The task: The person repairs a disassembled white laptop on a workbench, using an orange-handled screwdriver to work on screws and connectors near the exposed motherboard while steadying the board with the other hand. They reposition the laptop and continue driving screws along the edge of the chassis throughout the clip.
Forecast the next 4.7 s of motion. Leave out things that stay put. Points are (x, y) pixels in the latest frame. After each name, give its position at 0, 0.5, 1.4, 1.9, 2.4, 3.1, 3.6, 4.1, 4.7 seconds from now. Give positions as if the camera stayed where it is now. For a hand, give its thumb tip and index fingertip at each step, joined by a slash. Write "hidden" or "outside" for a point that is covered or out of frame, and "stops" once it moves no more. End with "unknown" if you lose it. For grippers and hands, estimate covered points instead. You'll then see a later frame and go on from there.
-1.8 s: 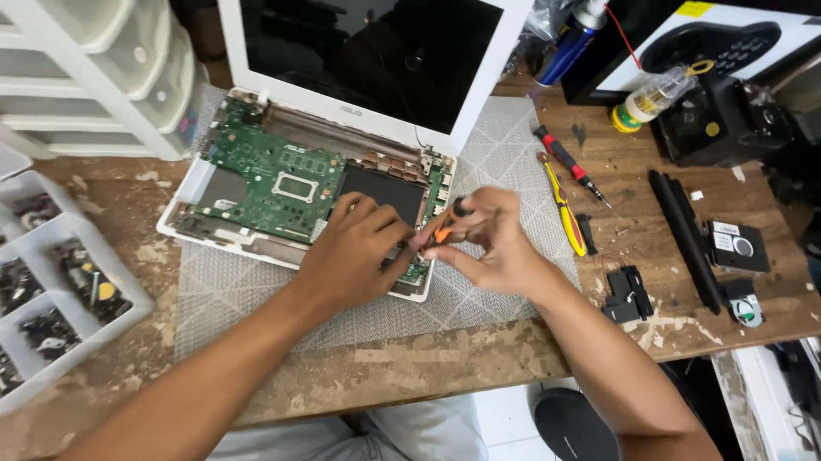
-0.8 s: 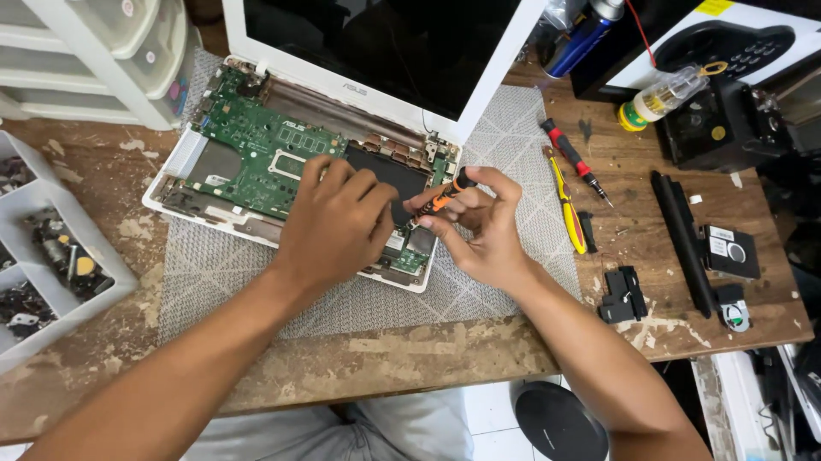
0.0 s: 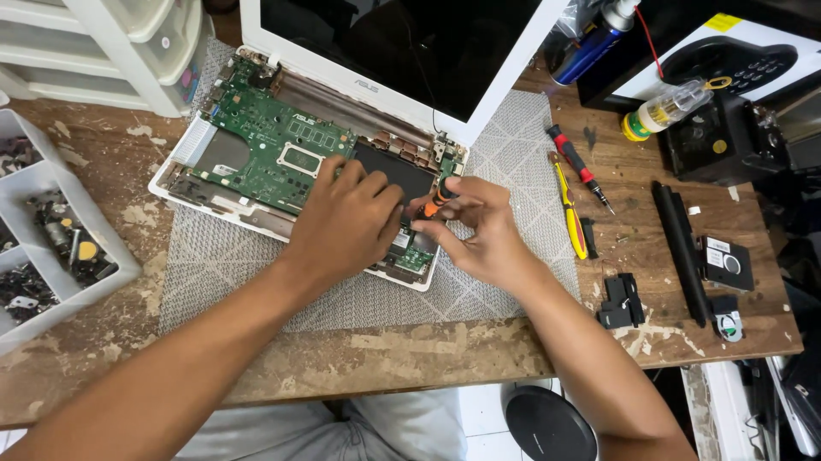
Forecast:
orange and black screwdriver: (435, 202) (437, 201) (480, 167) (476, 169) (463, 181) (528, 132) (514, 145) (529, 144) (535, 132)
left hand: (401, 208)/(395, 198) (403, 211)/(398, 203) (419, 243)/(418, 226) (417, 242)/(419, 227) (415, 242)/(417, 228) (438, 171)/(460, 157) (448, 169)/(472, 151) (436, 181)/(462, 173) (432, 200)/(457, 187)
right hand: (423, 225)/(451, 185) (415, 224)/(450, 181) (460, 191)/(502, 132) (460, 191)/(498, 137) (452, 201)/(478, 158) (497, 152)/(576, 90) (490, 168)/(550, 111) (503, 165)/(565, 111) (509, 149)/(560, 106)

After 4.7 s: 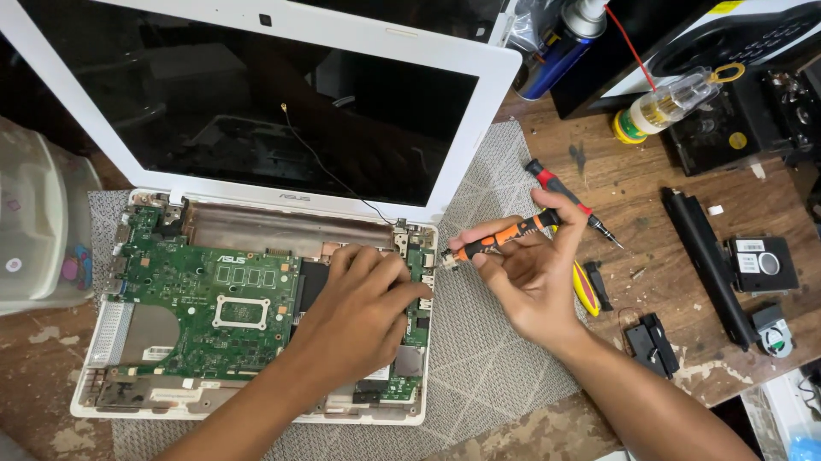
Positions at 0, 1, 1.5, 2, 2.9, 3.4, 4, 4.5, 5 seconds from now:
orange and black screwdriver: (503, 236) (495, 306) (502, 317) (506, 306) (507, 321) (503, 304) (497, 301) (506, 306) (491, 304)
left hand: (402, 312)/(427, 293) (430, 334)/(436, 321) (431, 341)/(436, 322) (428, 347)/(438, 326) (427, 345)/(442, 330) (430, 397)/(428, 388) outside (445, 347)/(447, 338) (432, 328)/(443, 331)
right hand: (477, 255)/(527, 206) (471, 321)/(545, 263) (473, 331)/(550, 284) (481, 323)/(556, 267) (477, 333)/(551, 280) (469, 319)/(539, 259) (468, 324)/(531, 259) (475, 324)/(543, 261) (463, 318)/(512, 272)

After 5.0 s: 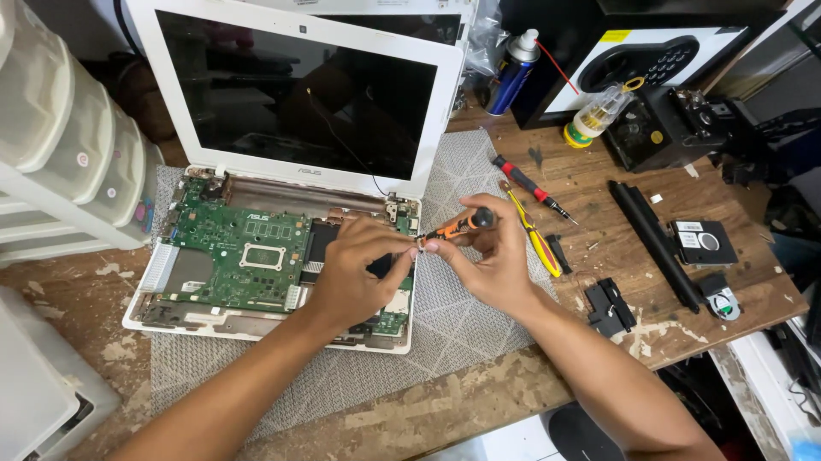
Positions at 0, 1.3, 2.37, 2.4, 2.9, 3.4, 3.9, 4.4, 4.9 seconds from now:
orange and black screwdriver: (455, 227) (481, 207) (479, 206) (478, 206) (472, 208) (473, 205) (450, 183) (446, 180) (442, 181)
left hand: (411, 251)/(419, 249) (402, 240)/(404, 243) (405, 241)/(411, 236) (405, 241)/(411, 236) (402, 239)/(408, 232) (412, 240)/(412, 227) (399, 249)/(403, 238) (401, 250)/(401, 249) (404, 255)/(402, 245)
right hand: (435, 242)/(469, 198) (461, 223)/(503, 175) (461, 222)/(501, 172) (460, 222)/(501, 171) (454, 225)/(500, 164) (466, 223)/(523, 172) (442, 207)/(475, 147) (444, 201)/(468, 142) (439, 205)/(459, 153)

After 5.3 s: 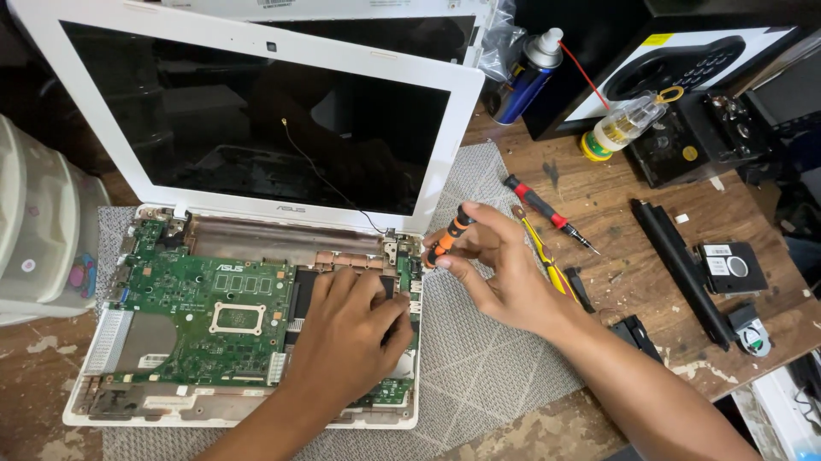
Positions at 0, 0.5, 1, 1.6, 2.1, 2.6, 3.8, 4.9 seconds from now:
right hand: (445, 264)/(467, 211) (431, 283)/(465, 238) (429, 270)/(469, 230) (433, 275)/(455, 239) (435, 275)/(460, 234) (431, 274)/(462, 229) (434, 270)/(459, 236) (424, 270)/(473, 230)

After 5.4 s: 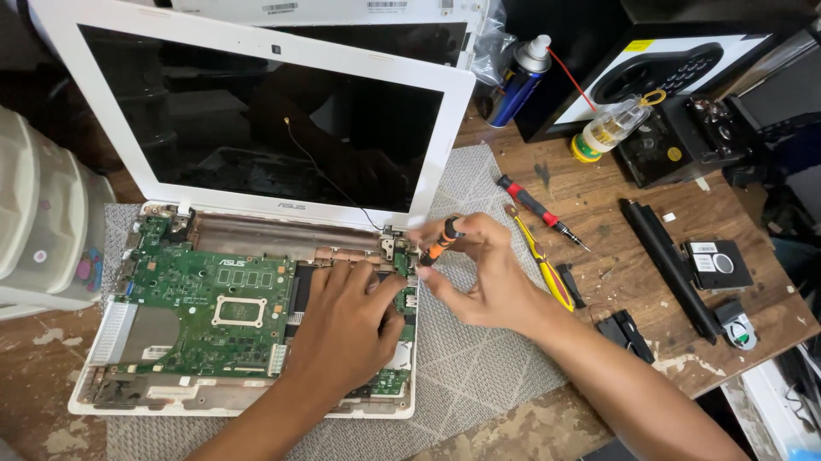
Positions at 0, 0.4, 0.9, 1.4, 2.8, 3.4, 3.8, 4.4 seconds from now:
orange and black screwdriver: (437, 246) (439, 244) (433, 249) (435, 253) (449, 230) (433, 251) (427, 259) (445, 217)
left hand: (392, 310)/(400, 283) (393, 309)/(401, 282) (392, 309)/(400, 283) (392, 309)/(400, 284) (393, 305)/(400, 264) (393, 305)/(401, 261) (389, 305)/(406, 265) (387, 303)/(406, 269)
right hand: (422, 268)/(456, 231) (423, 263)/(457, 224) (424, 275)/(448, 235) (422, 273)/(458, 238) (435, 259)/(474, 200) (423, 271)/(449, 224) (426, 276)/(436, 239) (426, 240)/(470, 185)

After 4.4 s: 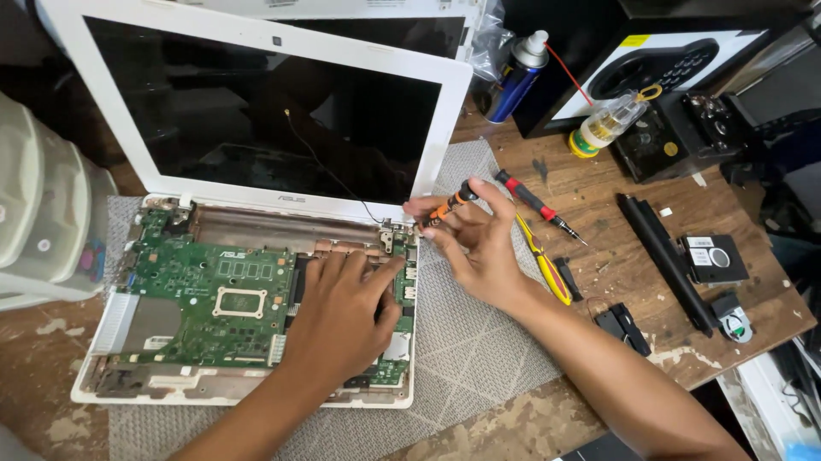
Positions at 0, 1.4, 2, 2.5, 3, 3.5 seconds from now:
orange and black screwdriver: (444, 210) (420, 206) (415, 208) (415, 213) (443, 234) (450, 226)
right hand: (425, 233)/(468, 178) (414, 231)/(437, 170) (403, 237)/(429, 175) (401, 234)/(428, 182) (423, 251)/(482, 199) (431, 248)/(477, 194)

